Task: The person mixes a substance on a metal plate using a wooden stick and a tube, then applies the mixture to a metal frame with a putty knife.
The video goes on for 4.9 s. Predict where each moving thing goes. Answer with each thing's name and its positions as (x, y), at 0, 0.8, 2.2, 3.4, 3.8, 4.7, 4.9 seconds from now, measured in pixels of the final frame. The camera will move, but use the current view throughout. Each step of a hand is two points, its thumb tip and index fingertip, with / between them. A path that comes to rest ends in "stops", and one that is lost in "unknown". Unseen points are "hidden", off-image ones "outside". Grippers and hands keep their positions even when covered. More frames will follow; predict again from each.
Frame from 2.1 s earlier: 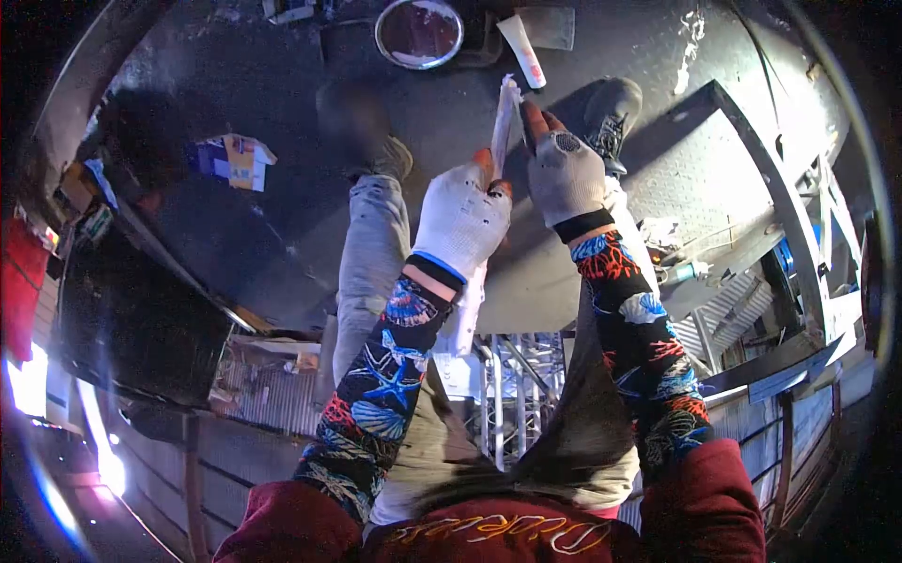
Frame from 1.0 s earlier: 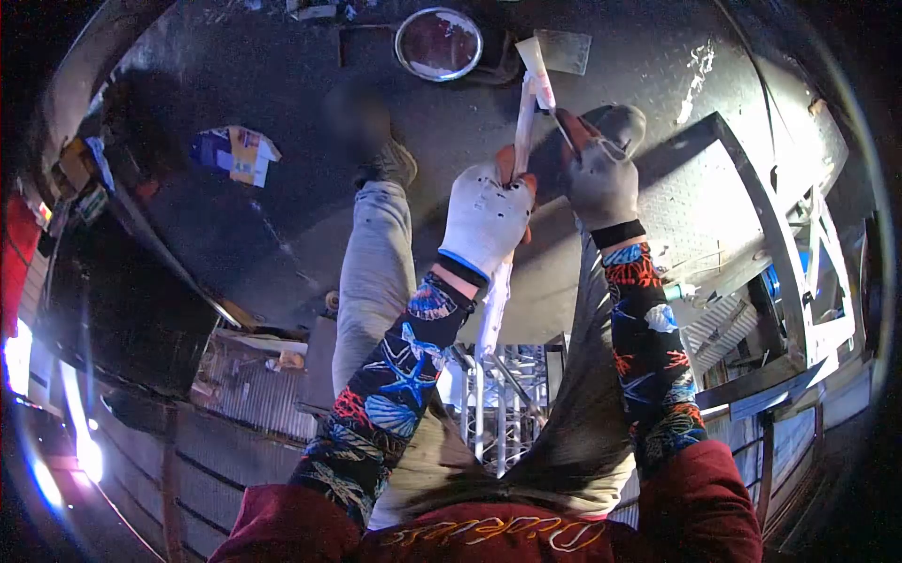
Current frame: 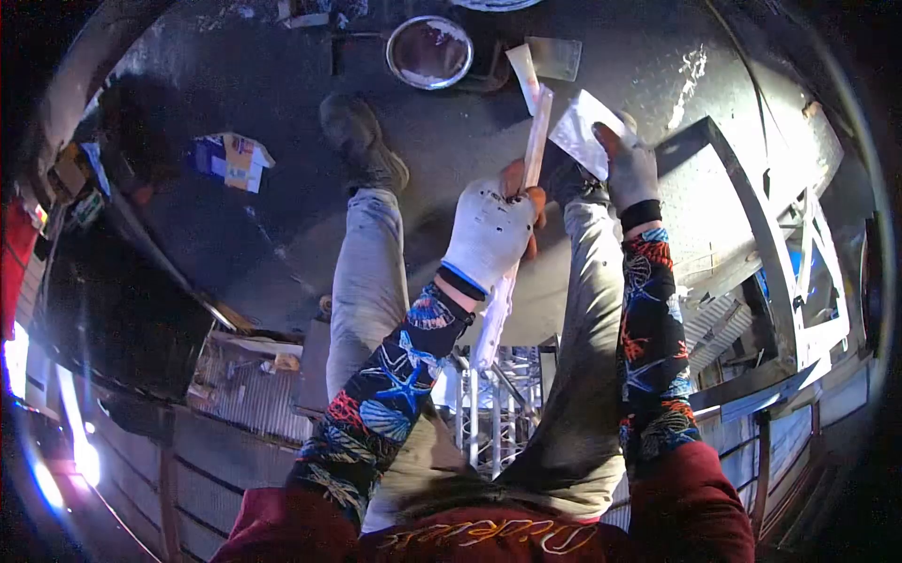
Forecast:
wooden mixing stick: (519, 225) (510, 221) (520, 227) (544, 211) (510, 195) (502, 183) (507, 183)
rectangular metal plate: (586, 134) (589, 125) (624, 137) (609, 139) (606, 123) (572, 123) (577, 126)
left hand: (540, 197)/(546, 192) (528, 202)/(528, 177) (544, 195)/(556, 206) (555, 213)/(537, 198) (532, 185)/(529, 177) (501, 185)/(501, 159) (509, 189)/(505, 170)
right hand: (600, 131)/(601, 124) (587, 129)/(601, 118) (642, 128)/(630, 125) (644, 139)/(623, 124) (610, 125)/(616, 110) (585, 134)/(571, 104) (584, 138)/(577, 114)

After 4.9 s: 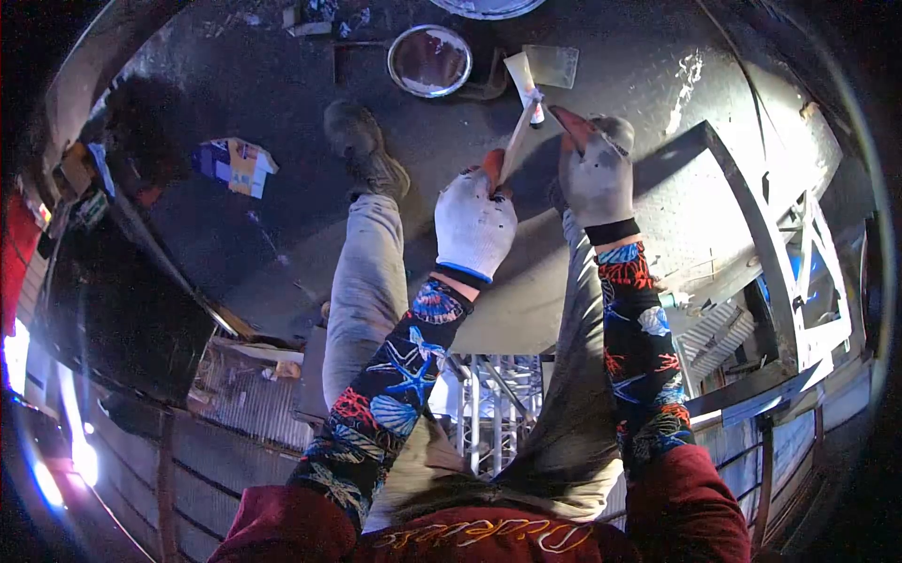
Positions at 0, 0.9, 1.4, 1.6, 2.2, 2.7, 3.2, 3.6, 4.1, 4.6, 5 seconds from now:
wooden mixing stick: (499, 187) (476, 201) (482, 209) (497, 205) (521, 184) (495, 160) (503, 167) (501, 162) (502, 156) (522, 81) (550, 96)
rectangular metal plate: (567, 129) (571, 130) (587, 124) (596, 115) outside outside outside (589, 5) (526, 198) (489, 123) (485, 118)
left hand: (500, 194)/(496, 175) (479, 177)/(481, 162) (485, 205)/(490, 189) (498, 204)/(503, 190) (518, 192)/(521, 171) (494, 167)/(500, 147) (509, 171)/(509, 150) (505, 163)/(506, 146) (482, 161)/(500, 153) (431, 157)/(441, 130) (475, 177)/(475, 143)
right hand: (574, 141)/(566, 118) (587, 132)/(591, 127) (591, 129)/(609, 120) (614, 120)/(618, 117) outside outside outside outside (544, 210)/(535, 195) (530, 150)/(532, 131) (539, 144)/(537, 119)

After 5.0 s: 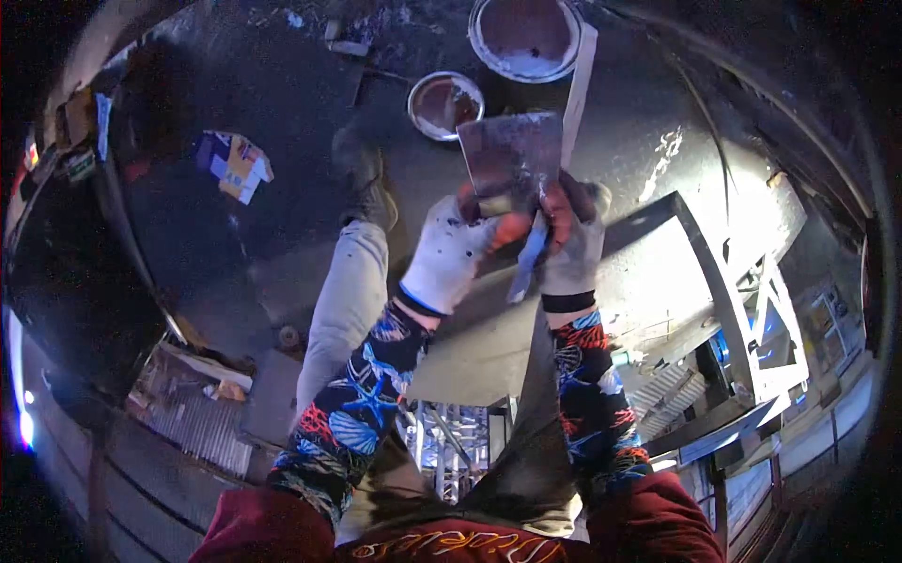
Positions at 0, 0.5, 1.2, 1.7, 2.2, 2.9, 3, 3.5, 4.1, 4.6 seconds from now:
wooden mixing stick: (565, 155) (597, 124) (561, 34) (552, 61) (553, 81) (594, 101) (594, 102) (588, 102) (615, 108) (622, 119)
rectangular metal plate: (512, 163) (442, 136) (433, 136) (443, 132) (436, 136) (471, 48) (489, 44) (498, 47) (485, 66) (500, 86)
left hand: (500, 210)/(500, 183) (426, 159)/(420, 141) (422, 157)/(414, 133) (427, 150)/(422, 130) (414, 160)/(414, 138) (450, 55)/(445, 42) (462, 52)/(459, 39) (467, 58)/(472, 46) (444, 62)/(458, 58) (438, 65)/(466, 67)
right hand: (551, 192)/(549, 173) (609, 163)/(618, 132) (565, 27)/(559, 18) (556, 64)/(561, 62) (554, 86)/(557, 86) (607, 131)/(607, 121) (612, 136)/(610, 121) (644, 161)/(620, 119) (660, 165)/(660, 136) (671, 165)/(670, 134)

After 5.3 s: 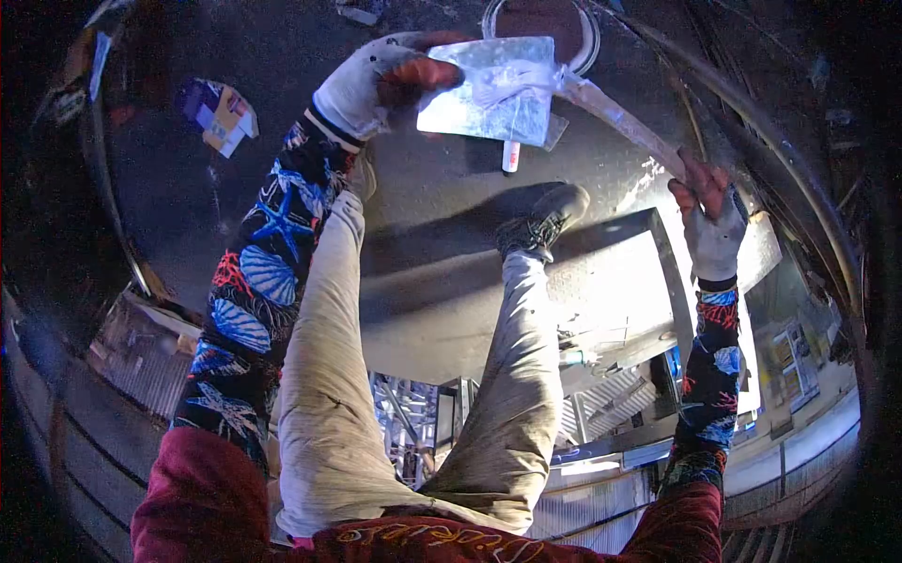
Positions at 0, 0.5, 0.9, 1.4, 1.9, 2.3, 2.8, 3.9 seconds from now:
wooden mixing stick: (637, 134) (635, 141) (659, 115) (581, 50) (475, 80) (450, 51) (564, 66) (577, 38)
rectangular metal plate: (489, 89) (486, 115) (419, 101) (370, 143) (316, 106) (320, 97) (279, 92) (332, 91)
round metal can lid: (448, 90) (448, 90) (448, 90) (448, 90) (448, 90) (445, 90) (453, 89) (537, 36)
left hand: (443, 70)/(469, 47) (447, 88)/(473, 64) (352, 100)/(372, 70) (313, 182)/(327, 147) (277, 154)/(286, 121) (263, 152)/(282, 120) (246, 153)/(261, 123) (269, 138)/(285, 107)
right hand: (688, 189)/(686, 159) (682, 188)/(686, 158) (660, 163)/(673, 143) (562, 76)/(585, 69) (473, 103)/(486, 95) (463, 68)/(473, 57) (509, 107)/(538, 103) (565, 58)/(588, 38)

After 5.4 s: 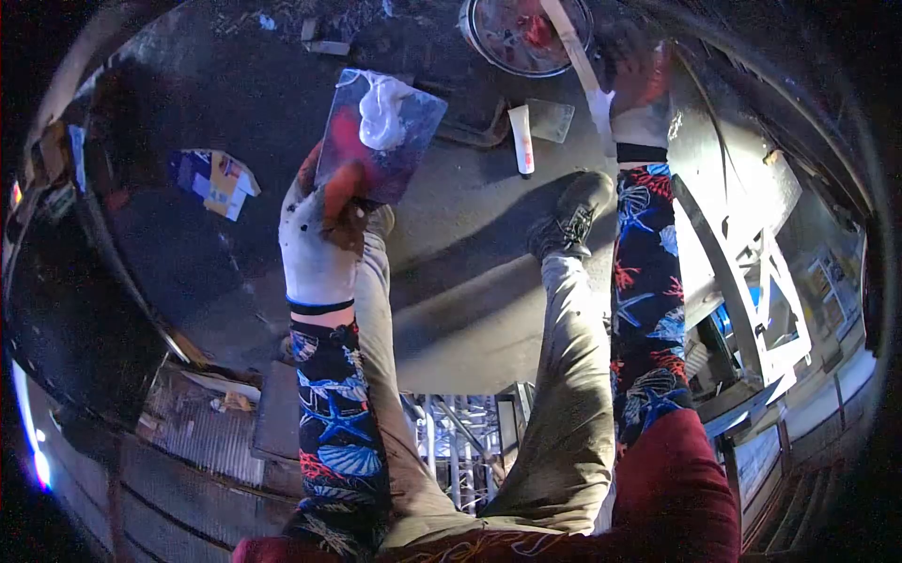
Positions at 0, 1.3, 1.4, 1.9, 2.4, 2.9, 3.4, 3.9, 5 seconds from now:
rectangular metal plate: (381, 135) (401, 109) (393, 104) (378, 98) (394, 100) (390, 110) (393, 120) (354, 108) (265, 147)
white tube with red label: (521, 139) (521, 139) (521, 139) (521, 139) (521, 139) (521, 139) (518, 159) (418, 254) (376, 246)
black tube cap: (527, 177) (527, 177) (527, 177) (527, 177) (527, 177) (527, 177) (528, 210) (528, 260) (496, 227)
left hand: (327, 189)/(331, 149) (335, 153)/(347, 114) (327, 150)/(339, 111) (309, 146)/(323, 110) (325, 146)/(336, 112) (336, 163)/(341, 129) (354, 166)/(351, 138) (311, 173)/(318, 140) (242, 191)/(263, 170)
right hand: (671, 65)/(642, 33) outside outside (601, 12)/outside (592, 11)/outside (565, 167)/(578, 161) (513, 190)/(527, 190) (484, 293)/(486, 242) (485, 265)/(491, 215)

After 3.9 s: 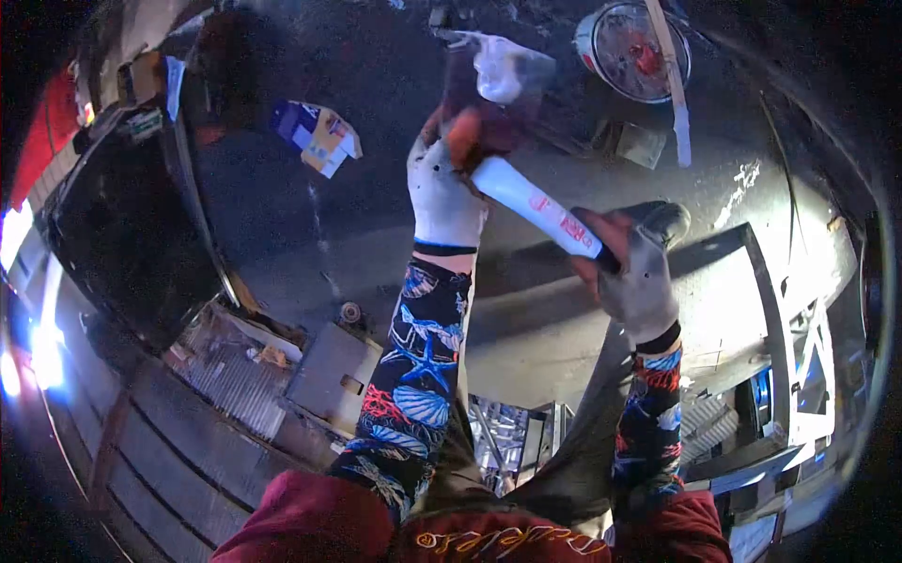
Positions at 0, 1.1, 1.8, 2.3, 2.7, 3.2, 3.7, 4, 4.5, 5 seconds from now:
rectangular metal plate: (493, 87) (409, 100) (411, 102) (411, 101) (414, 101) (421, 99) (426, 104) (469, 100) (510, 91) (581, 144)
white tube with red label: (538, 208) (503, 194) (501, 200) (501, 201) (503, 201) (510, 203) (512, 200) (513, 221) (585, 246) (704, 186)
black tube cap: (609, 260) (586, 225) (577, 234) (577, 233) (579, 235) (591, 235) (604, 240) (586, 250) (630, 275) hidden
left hand: (449, 130)/(455, 107) (380, 129)/(402, 119) (381, 135)/(399, 123) (384, 133)/(400, 121) (382, 134)/(400, 124) (389, 136)/(408, 127) (396, 130)/(413, 118) (424, 120)/(439, 106) (447, 118)/(458, 93) (544, 153)/(547, 127)
right hand: (576, 266)/(585, 223) (583, 240)/(595, 199) (594, 225)/(583, 200) (590, 236)/(576, 217) (597, 227)/(586, 202) (584, 256)/(600, 206) (600, 243)/(606, 198) (616, 240)/(596, 215) (601, 312)/(584, 275) (674, 176)/(674, 156)

